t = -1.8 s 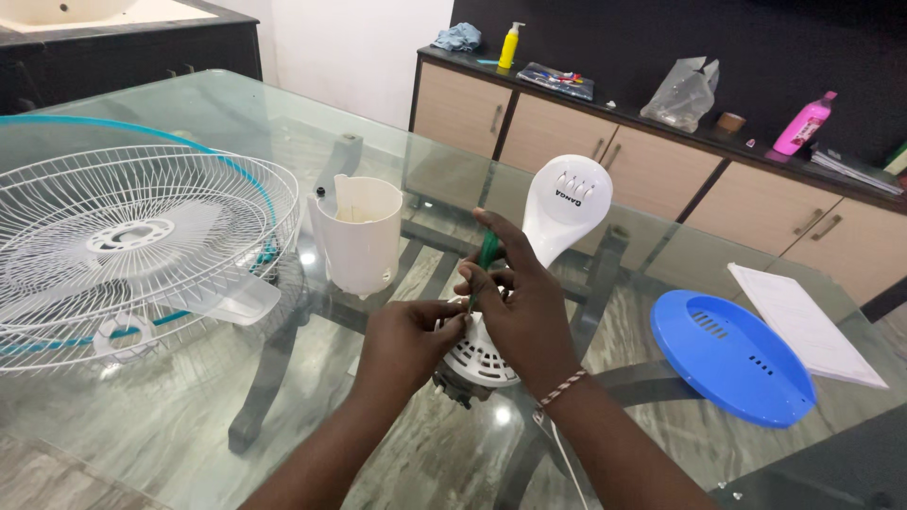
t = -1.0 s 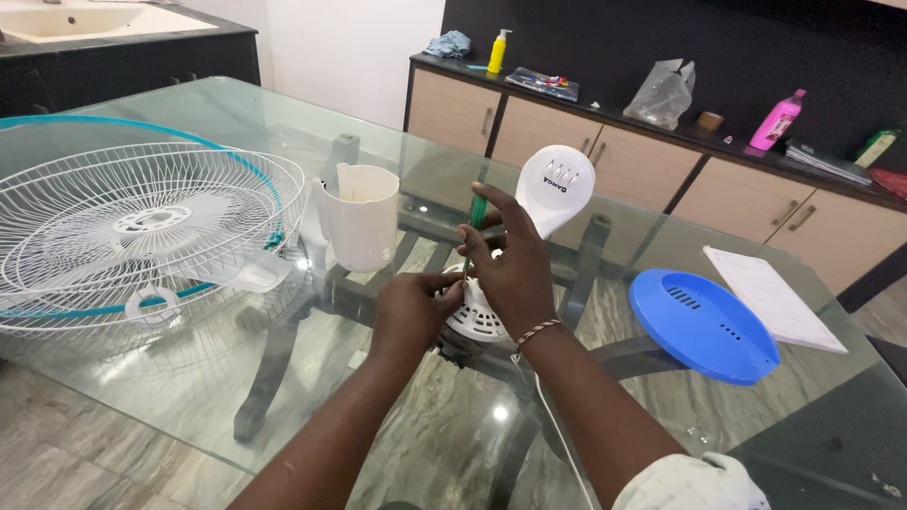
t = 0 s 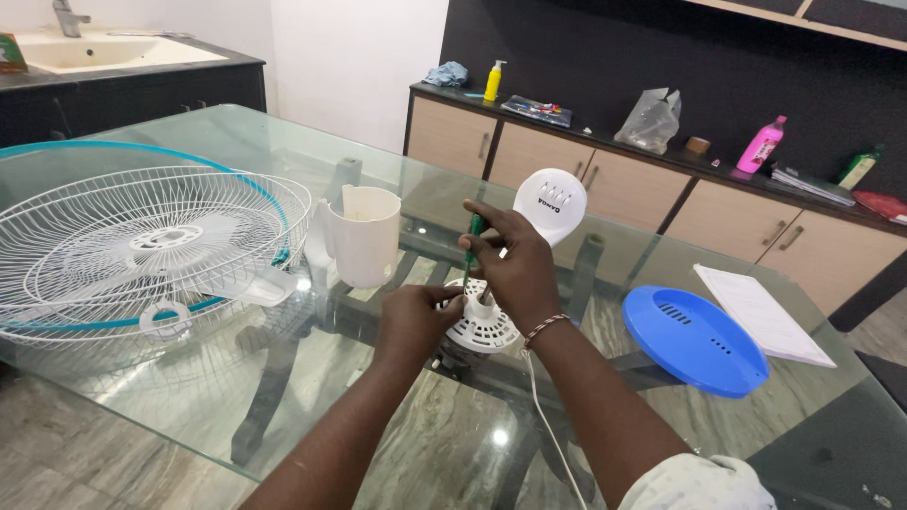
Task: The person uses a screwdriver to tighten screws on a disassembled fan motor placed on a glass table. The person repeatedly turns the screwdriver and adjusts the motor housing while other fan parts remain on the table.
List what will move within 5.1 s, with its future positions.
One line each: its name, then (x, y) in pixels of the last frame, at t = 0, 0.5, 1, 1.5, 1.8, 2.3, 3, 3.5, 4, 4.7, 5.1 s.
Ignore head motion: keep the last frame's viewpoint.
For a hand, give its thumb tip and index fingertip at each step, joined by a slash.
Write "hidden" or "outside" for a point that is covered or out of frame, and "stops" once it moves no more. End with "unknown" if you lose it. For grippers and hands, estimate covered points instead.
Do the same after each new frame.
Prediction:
right hand: (458, 242)/(463, 204) (475, 245)/(470, 215) (469, 241)/(475, 213) (457, 241)/(477, 221) (448, 240)/(476, 226) (468, 253)/(463, 212) (457, 253)/(467, 225) (449, 243)/(477, 222) (458, 248)/(461, 225) (460, 246)/(472, 229) (434, 254)/(483, 234)

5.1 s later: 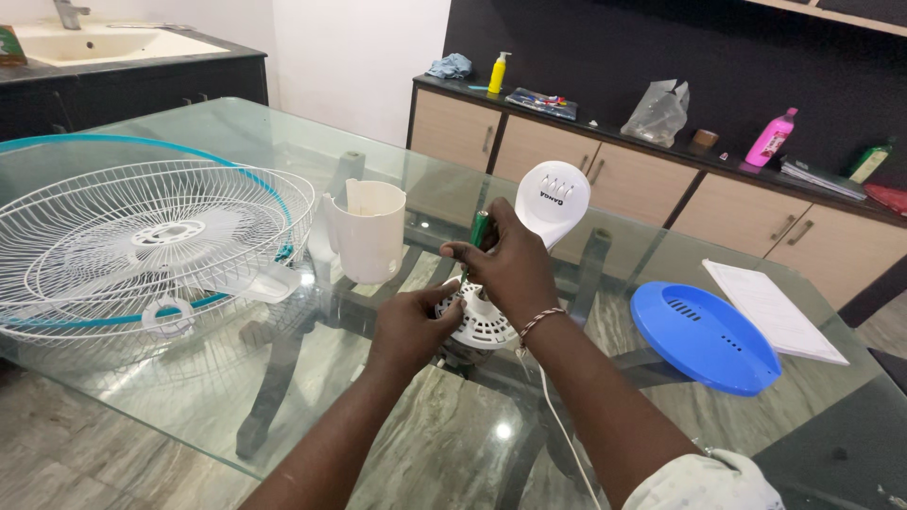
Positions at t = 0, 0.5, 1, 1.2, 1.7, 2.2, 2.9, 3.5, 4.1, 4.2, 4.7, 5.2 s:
right hand: (437, 252)/(487, 231) (474, 245)/(471, 209) (451, 248)/(478, 224) (438, 251)/(456, 202) (453, 245)/(457, 211) (463, 242)/(467, 217) (456, 241)/(456, 210) (457, 241)/(459, 213) (469, 232)/(457, 193) (457, 242)/(458, 201) (461, 231)/(459, 193) (469, 233)/(468, 201)

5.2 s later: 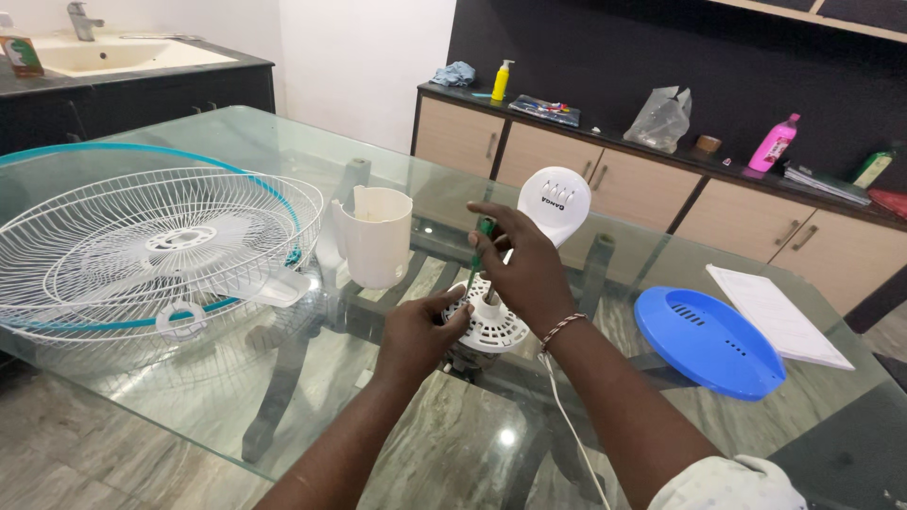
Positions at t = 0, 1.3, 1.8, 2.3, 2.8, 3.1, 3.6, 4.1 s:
green-handled screwdriver: (479, 249) (478, 248) (470, 251) (527, 239) (502, 270) (509, 275) (539, 311) (609, 389)
white fan motor with stand: (490, 312) (488, 317) (482, 312) (485, 307) (489, 305) (491, 310) (494, 306) (511, 307)
left hand: (468, 311)/(460, 289) (473, 324)/(457, 286) (465, 322)/(444, 283) (465, 321)/(449, 284) (475, 310)/(482, 276) (487, 293)/(484, 288) (496, 314)/(479, 301) (513, 310)/(502, 296)
right hand: (472, 240)/(472, 209) (471, 250)/(470, 204) (456, 249)/(466, 219) (532, 222)/(545, 198) (493, 266)/(496, 269) (504, 278)/(507, 267) (529, 323)/(535, 307) (617, 419)/(614, 403)

